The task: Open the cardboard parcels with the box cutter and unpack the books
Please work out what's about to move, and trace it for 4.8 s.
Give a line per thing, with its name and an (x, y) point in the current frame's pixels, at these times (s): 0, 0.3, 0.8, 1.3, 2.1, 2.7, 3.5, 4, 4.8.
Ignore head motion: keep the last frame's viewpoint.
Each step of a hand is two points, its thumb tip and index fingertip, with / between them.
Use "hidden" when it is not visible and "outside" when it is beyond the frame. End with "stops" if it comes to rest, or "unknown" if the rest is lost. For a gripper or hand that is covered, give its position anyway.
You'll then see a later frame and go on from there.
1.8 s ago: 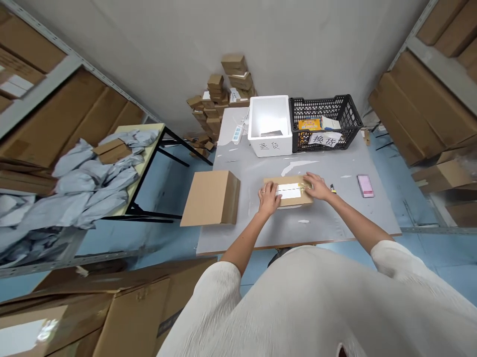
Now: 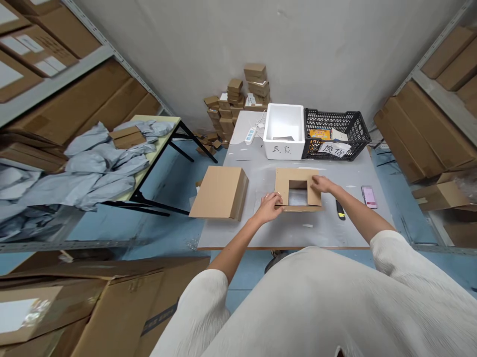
small cardboard parcel with white label: (298, 191) (298, 194) (297, 194) (300, 195) (300, 194) (299, 195) (299, 197) (298, 197) (295, 182)
blue illustrated book: hidden hidden (297, 198) (297, 198) (297, 198) (301, 200) (294, 199) (304, 183) (347, 175)
translucent white plastic bag: (297, 197) (297, 197) (297, 197) (297, 197) (297, 197) (305, 198) (297, 198) (302, 184) (344, 178)
left hand: (282, 207)/(282, 205) (290, 216)/(299, 206) (279, 215)/(278, 190) (281, 208)/(283, 184) (280, 211)/(284, 183) (280, 214)/(281, 180) (279, 213)/(279, 180) (278, 212)/(279, 180) (281, 199)/(278, 173)
right hand: (311, 185)/(312, 184) (304, 189)/(308, 178) (312, 187)/(311, 174) (333, 190)/(335, 179) (291, 194)/(287, 191) (285, 202)/(280, 201) (289, 194)/(288, 196) (311, 174)/(314, 171) (354, 173)/(361, 174)

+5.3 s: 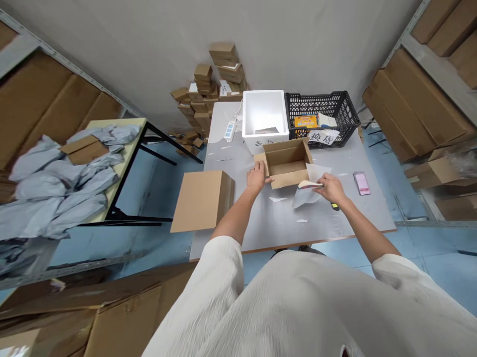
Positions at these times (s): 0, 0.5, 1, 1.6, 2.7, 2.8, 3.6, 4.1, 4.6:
small cardboard parcel with white label: (287, 164) (291, 157) (291, 155) (291, 155) (290, 153) (285, 153) (280, 153) stops
blue illustrated book: (309, 191) (295, 207) (294, 190) (295, 206) (292, 207) (292, 207) (293, 207) (293, 208) (291, 204)
translucent white plastic bag: (308, 193) (295, 211) (293, 193) (297, 208) (292, 208) (292, 208) (293, 208) (293, 209) (293, 205)
left hand: (276, 176)/(263, 160) (276, 170)/(267, 158) (264, 178)/(262, 171) (288, 207)/(285, 202) (281, 171)/(272, 161) (277, 171)/(268, 160) (289, 215)/(287, 204) (290, 218)/(290, 209) (291, 210)/(291, 203)
right hand: (314, 188)/(316, 186) (299, 202)/(301, 198) (299, 188)/(302, 185) (300, 199)/(303, 192) unknown

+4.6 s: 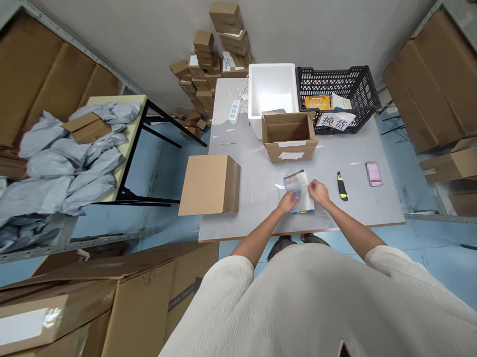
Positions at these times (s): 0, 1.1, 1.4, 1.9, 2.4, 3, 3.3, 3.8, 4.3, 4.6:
translucent white plastic bag: (300, 193) (302, 196) (303, 196) (303, 197) (301, 201) (298, 200) (294, 198) (295, 191) (283, 187) (281, 182)
left hand: (297, 198)/(297, 191) (301, 191)/(298, 179) (299, 189)/(302, 186) (293, 199)/(294, 193) (289, 193)/(290, 183) (285, 185)/(289, 185) (279, 188)/(282, 186) (291, 190)/(290, 185) (276, 185)/(282, 181) (277, 179)/(279, 176)
right hand: (310, 186)/(309, 188) (308, 193)/(309, 193) (304, 194)/(306, 194) (300, 187)/(299, 181) (295, 188)/(294, 190) (302, 188)/(303, 188) (306, 185)/(305, 185) (289, 174)/(293, 175) (283, 195)/(280, 187) (277, 184)/(277, 180)

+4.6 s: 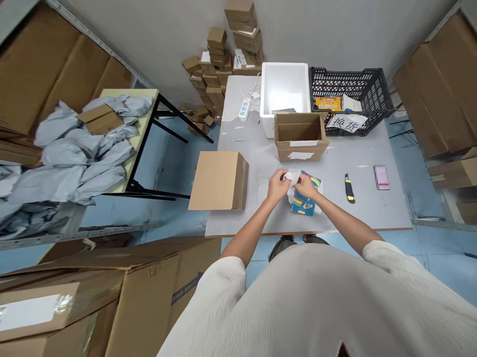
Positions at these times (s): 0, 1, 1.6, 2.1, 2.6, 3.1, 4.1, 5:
blue illustrated book: (305, 195) (293, 194) (290, 197) (290, 197) (290, 197) (290, 197) (288, 193) (294, 194)
translucent white plastic bag: (292, 181) (285, 180) (294, 169) (297, 161) (308, 117) (297, 128) (303, 127) (303, 127)
left hand: (287, 178)/(289, 175) (283, 184)/(284, 184) (287, 175)/(285, 170) (297, 158)/(292, 156) (285, 149)/(282, 144) (280, 159)/(278, 154) (281, 198)/(278, 192) (285, 199)/(280, 192)
right hand: (287, 183)/(287, 179) (289, 188)/(285, 176) (298, 175)/(297, 173) (300, 165)/(304, 161) (315, 125)/(312, 118) (302, 136)/(306, 119) (301, 197)/(298, 191) (307, 199)/(305, 194)

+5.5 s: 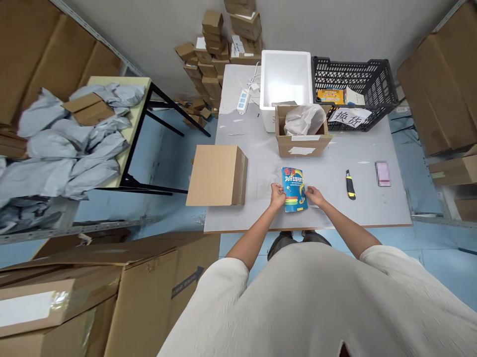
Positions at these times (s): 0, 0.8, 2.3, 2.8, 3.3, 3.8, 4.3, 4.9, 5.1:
blue illustrated book: (294, 189) (298, 185) (297, 180) (301, 175) (290, 183) (290, 178) (295, 143) (292, 98) (288, 94)
right hand: (304, 192)/(305, 188) (306, 186)/(307, 188) (307, 182)/(310, 182) (303, 179)/(305, 178) (294, 191)/(290, 187) (303, 185)/(303, 184) (309, 162)/(312, 157) (306, 104)/(307, 105) (308, 102)/(311, 100)

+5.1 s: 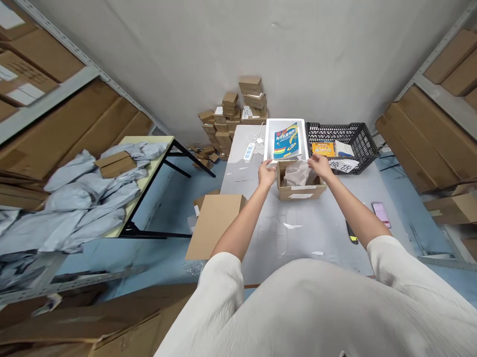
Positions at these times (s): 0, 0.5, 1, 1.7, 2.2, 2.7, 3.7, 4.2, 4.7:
small cardboard parcel with white label: (301, 180) (301, 180) (297, 181) (302, 180) (288, 184) (205, 195) hidden hidden hidden
translucent white plastic bag: (297, 174) (297, 174) (297, 174) (297, 174) (285, 183) (210, 197) hidden hidden hidden
plain closed cardboard box: (215, 225) (215, 225) (215, 225) (215, 225) (215, 225) (215, 225) (218, 229) (226, 225) (261, 219)
left hand: (277, 166)/(273, 159) (279, 178)/(277, 170) (282, 186)/(278, 176) (282, 189)/(278, 181) (264, 192)/(263, 182) (201, 202)/(197, 188) (207, 229)/(204, 215) (230, 234)/(221, 218) (260, 227)/(255, 209)
right hand: (305, 157)/(308, 155) (315, 163)/(315, 161) (305, 174)/(304, 171) unknown

